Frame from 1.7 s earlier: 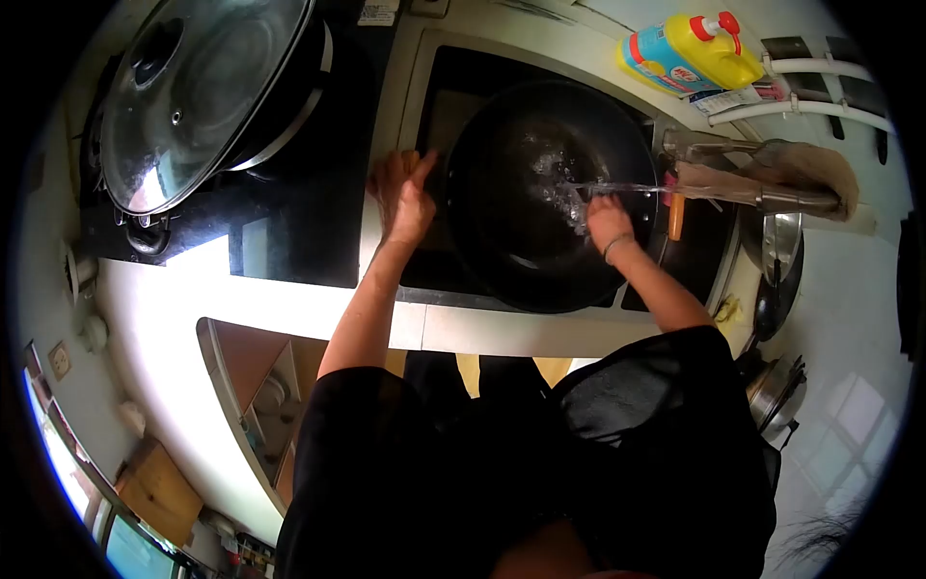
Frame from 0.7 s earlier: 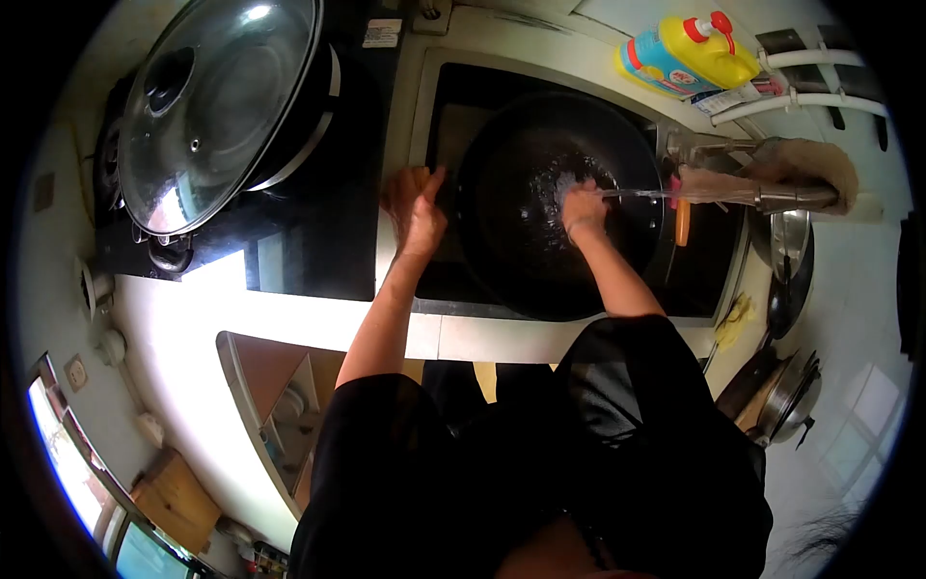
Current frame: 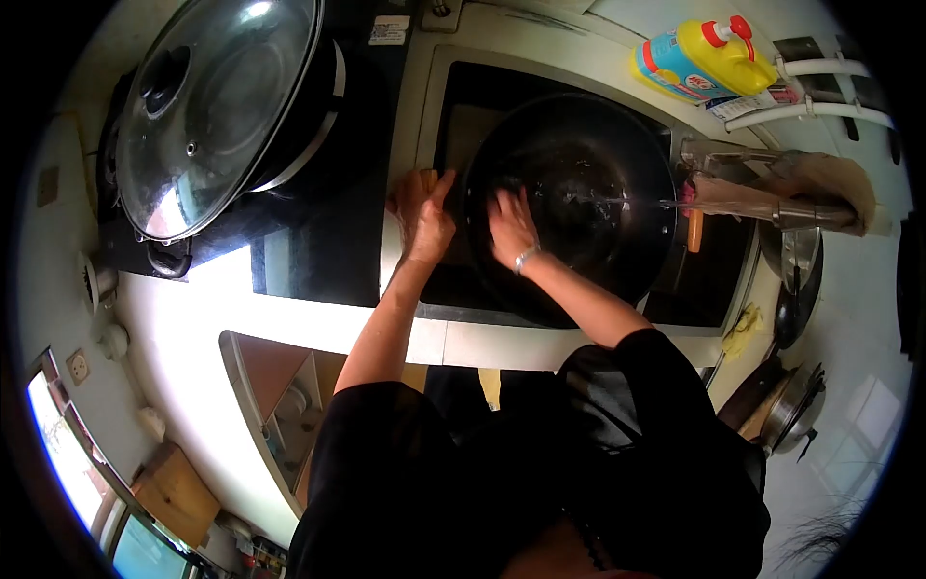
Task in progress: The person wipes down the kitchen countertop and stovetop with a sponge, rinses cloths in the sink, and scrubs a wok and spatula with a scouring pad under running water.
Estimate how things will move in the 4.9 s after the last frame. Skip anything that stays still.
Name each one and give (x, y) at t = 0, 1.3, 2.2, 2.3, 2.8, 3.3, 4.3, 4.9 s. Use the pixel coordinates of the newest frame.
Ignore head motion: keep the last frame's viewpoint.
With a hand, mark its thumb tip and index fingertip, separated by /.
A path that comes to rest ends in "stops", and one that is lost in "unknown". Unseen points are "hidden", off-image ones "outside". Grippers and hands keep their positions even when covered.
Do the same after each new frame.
black wok with wooden handles: (570, 210) (570, 212) (577, 214) (577, 215) (584, 239) (610, 300) (571, 230) (569, 218)
steel wool scouring pad: (505, 193) (603, 194) (661, 228) (659, 230) (669, 234) (688, 242) (661, 234) (646, 223)
left hand: (437, 207)/(453, 175) (434, 209)/(450, 178) (433, 207)/(451, 173) (434, 206)/(452, 166) (428, 234)/(423, 177) (431, 255)/(442, 212) (433, 226)/(428, 222) (460, 213)/(405, 196)
right hand: (498, 230)/(493, 199) (592, 209)/(597, 184) (669, 231)/(686, 215) (676, 230)/(684, 218) (690, 228)/(690, 218) (696, 237)/(699, 232) (675, 229)/(673, 221) (643, 232)/(667, 209)

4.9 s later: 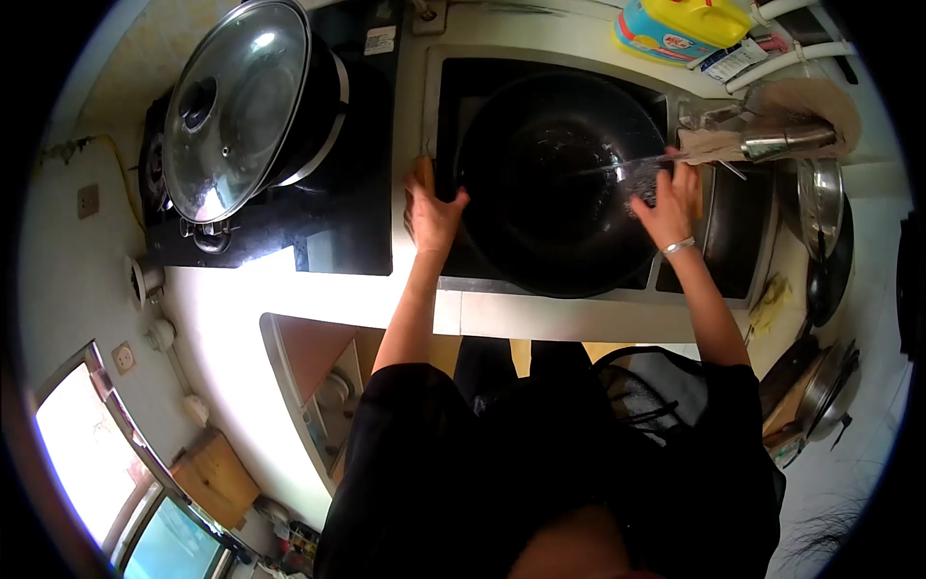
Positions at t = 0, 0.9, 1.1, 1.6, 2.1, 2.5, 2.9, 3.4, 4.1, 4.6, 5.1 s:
steel wool scouring pad: (641, 185) (553, 212) (541, 197) (528, 156) (525, 130) (531, 141) (541, 139) (601, 164) (518, 169) (527, 197) (522, 160)
left hand: (463, 190)/(413, 179) (444, 195)/(457, 162) (443, 193)/(455, 171) (446, 184)/(456, 176) (457, 189)/(461, 185) (455, 189)/(461, 184) (454, 196)/(459, 190) (457, 191)/(459, 188) (454, 194)/(459, 190) (453, 200)/(457, 195) (455, 192)/(452, 195)
right hand: (639, 194)/(660, 169) (544, 246)/(523, 232) (529, 224)/(517, 213) (515, 172)/(514, 159) (518, 149)/(520, 148) (523, 143)/(525, 141) (543, 122)/(546, 123) (601, 153)/(601, 147) (517, 180)/(516, 169) (522, 210)/(521, 206) (518, 169)/(515, 159)

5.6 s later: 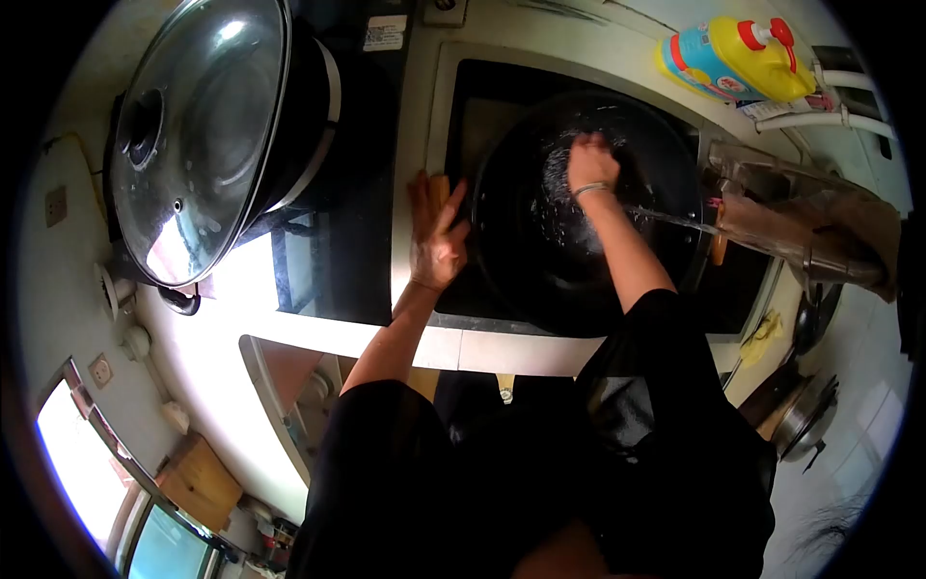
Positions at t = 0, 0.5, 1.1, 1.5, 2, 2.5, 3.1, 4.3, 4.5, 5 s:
steel wool scouring pad: (576, 155) (536, 178) (527, 222) (643, 175) (612, 249) (599, 260) (603, 254) (641, 196) (618, 139) (612, 229)
right hand: (581, 149)/(585, 143) (523, 179)/(525, 167) (520, 232)/(521, 227) (632, 189)/(633, 182) (609, 263)/(608, 260) (594, 272)/(593, 273) (605, 262)/(603, 263) (640, 194)/(641, 195) (615, 143)/(614, 138) (605, 242)/(603, 234)

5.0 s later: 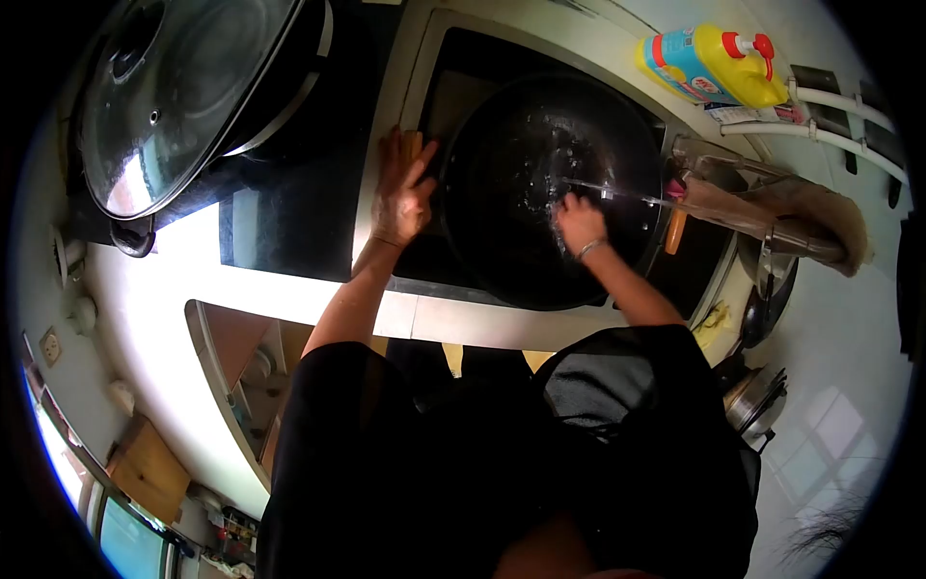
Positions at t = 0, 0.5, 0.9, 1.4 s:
steel wool scouring pad: (572, 207) (569, 187) (577, 167) (505, 144)
right hand: (564, 219)/(562, 211) (567, 184)/(565, 176) (572, 169)/(570, 162) (503, 138)/(503, 132)

